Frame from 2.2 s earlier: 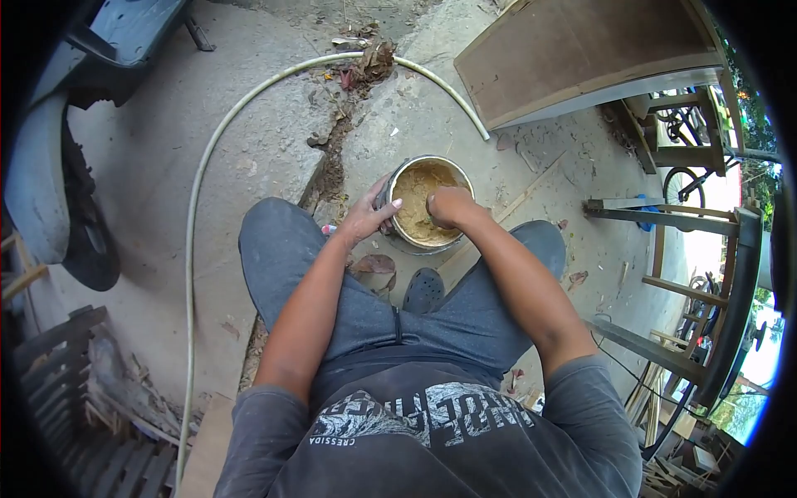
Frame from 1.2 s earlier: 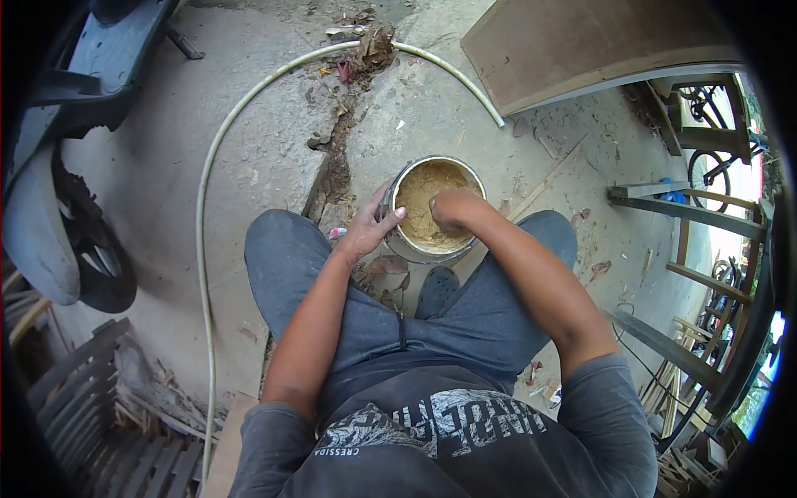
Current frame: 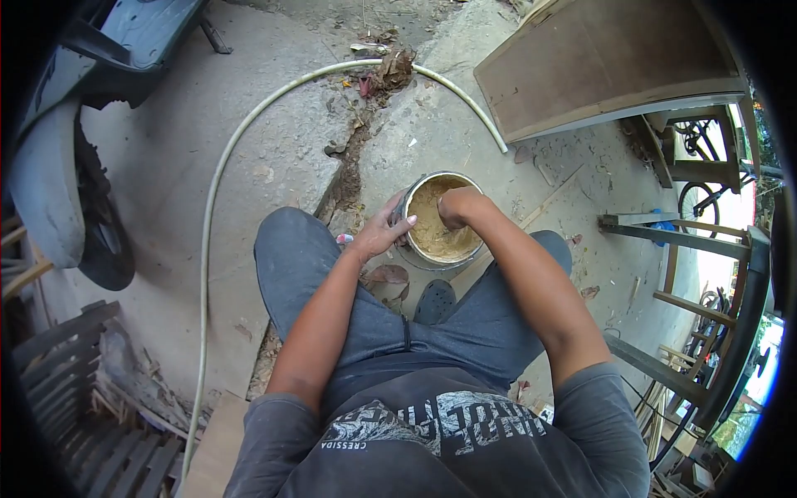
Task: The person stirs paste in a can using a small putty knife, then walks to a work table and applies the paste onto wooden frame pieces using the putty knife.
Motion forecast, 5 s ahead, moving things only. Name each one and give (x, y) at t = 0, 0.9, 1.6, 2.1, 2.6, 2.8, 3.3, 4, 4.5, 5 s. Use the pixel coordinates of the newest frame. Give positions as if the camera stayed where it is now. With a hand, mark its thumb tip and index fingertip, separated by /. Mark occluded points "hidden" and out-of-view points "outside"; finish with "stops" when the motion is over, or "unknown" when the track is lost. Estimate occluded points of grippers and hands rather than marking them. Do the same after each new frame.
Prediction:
small blue-labelled can of tan paste: (442, 220) (442, 226) (453, 244) (351, 376) outside outside outside (219, 479) (258, 482) outside
green-handled putty knife: hidden hidden (585, 231) hidden hidden hidden hidden hidden outside outside
left hand: (417, 220)/(408, 193) (418, 221)/(409, 195) (456, 216)/(458, 225) unknown
right hand: (458, 228)/(454, 219) (459, 229)/(456, 223) (586, 236)/(582, 238) unknown

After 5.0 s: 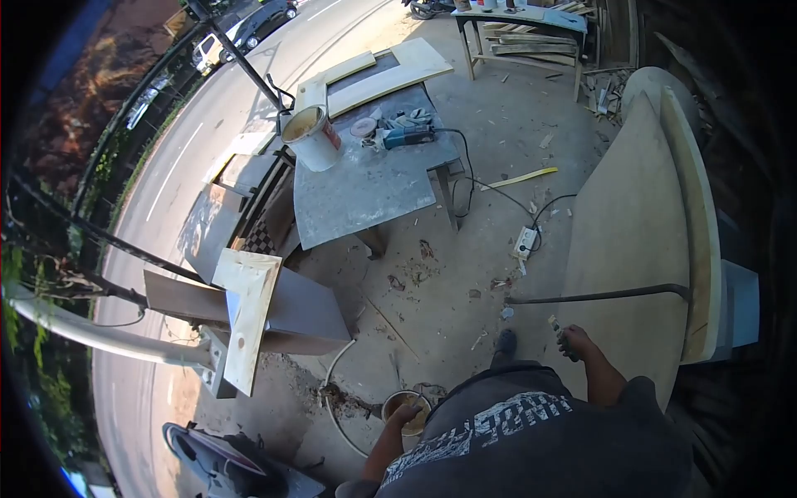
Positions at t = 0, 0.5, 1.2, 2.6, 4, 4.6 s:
small blue-labelled can of tan paste: (406, 413) (450, 302) (510, 202) (512, 59) (524, 2) (524, 2)
green-handled putty knife: (563, 339) (573, 293) (584, 217) (586, 63) outside outside
left hand: (424, 408)/(414, 417) (458, 285)/(454, 294) (513, 149)/(511, 155) (509, 24)/(511, 31) outside (516, 44)/(519, 54)
right hand: (563, 335)/(561, 333) (575, 291)/(572, 290) (586, 211)/(586, 211) (586, 61)/(586, 62) outside outside

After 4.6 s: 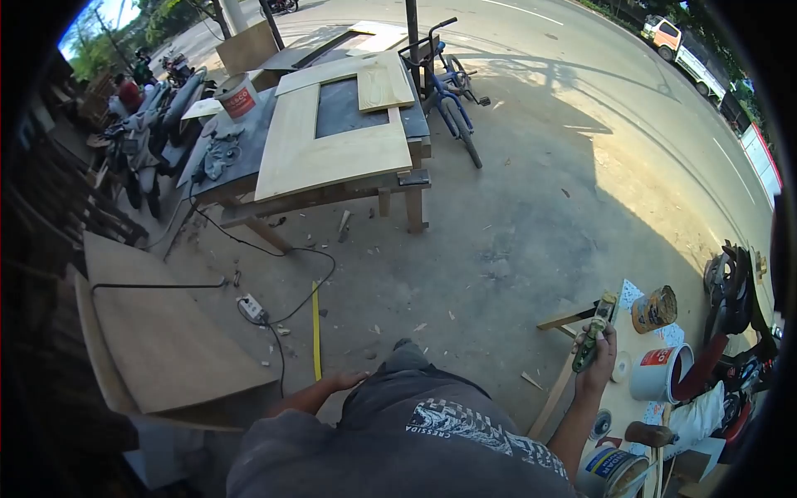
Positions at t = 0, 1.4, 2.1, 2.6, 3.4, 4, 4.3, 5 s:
green-handled putty knife: (594, 332) (346, 130) (309, 152) (293, 155) (298, 149) (302, 136) (311, 92) (308, 87)
L-shaped wooden frame piece: (305, 156) (309, 177) (319, 186) stops
left hand: (372, 372)/(372, 373) (287, 168)/(287, 154) (271, 124)/(269, 116) (266, 128)/(264, 123) stops
right hand: (600, 331)/(601, 318) (346, 126)/(348, 127) (309, 147)/(315, 151) (293, 151)/(298, 154) (296, 148)/(301, 149) (302, 132)/(306, 135) (310, 93)/(313, 90) (310, 86)/(311, 87)

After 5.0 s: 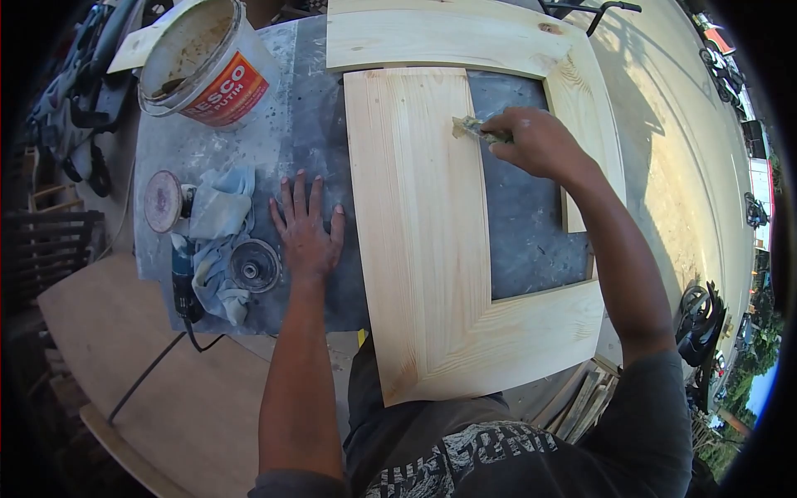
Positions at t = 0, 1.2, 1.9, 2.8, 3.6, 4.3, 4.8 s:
green-handled putty knife: (483, 129) (476, 117) (370, 159) (366, 146) (367, 178) (368, 143) (369, 162)
right hand: (502, 144)/(491, 128) (490, 126)/(481, 112) (395, 160)/(376, 155) (386, 137)/(377, 142) (391, 172)/(375, 174) (397, 145)/(381, 140) (356, 160)/(362, 149)

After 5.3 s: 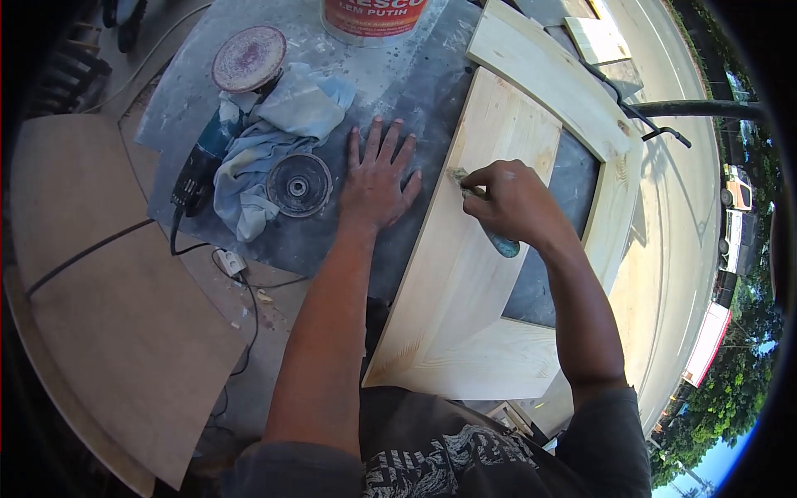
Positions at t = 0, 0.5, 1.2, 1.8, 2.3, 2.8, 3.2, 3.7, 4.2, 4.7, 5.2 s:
green-handled putty knife: (479, 202) (477, 223) (530, 127) (501, 104) (486, 109) (525, 76) (517, 92) (502, 122) (515, 116) (535, 115) (538, 124)
right hand: (475, 200)/(474, 184) (477, 227)/(474, 208) (526, 144)/(537, 126) (501, 113)/(509, 98) (491, 120)/(494, 104) (528, 89)/(526, 74) (500, 79)/(499, 73) (483, 108)/(485, 102) (498, 103)/(499, 99) (521, 105)/(520, 102) (525, 107)/(526, 101)

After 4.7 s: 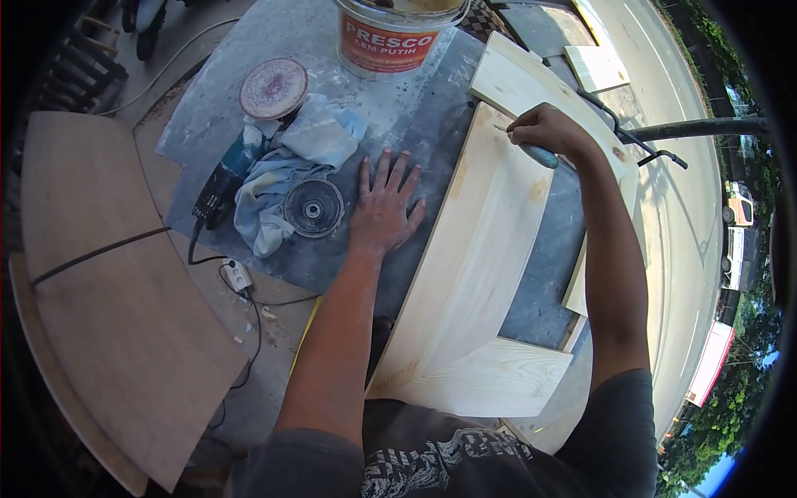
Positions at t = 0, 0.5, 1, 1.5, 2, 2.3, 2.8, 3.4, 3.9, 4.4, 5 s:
green-handled putty knife: (529, 148) (532, 155) (568, 283) (523, 463) outside outside outside outside (646, 467) (646, 478) (649, 479)
L-shaped wooden frame piece: (453, 317) (453, 317) (453, 317) (453, 317) (453, 317) (486, 339) (629, 364) (633, 371) (626, 368) stops
right hand: (516, 139)/(516, 135) (521, 140)/(523, 134) (564, 284)/(553, 260) (526, 463)/(531, 444) outside/(493, 492) outside outside outside/(617, 497) (628, 476)/(650, 468) (629, 488)/(647, 481) (631, 488)/(650, 483)

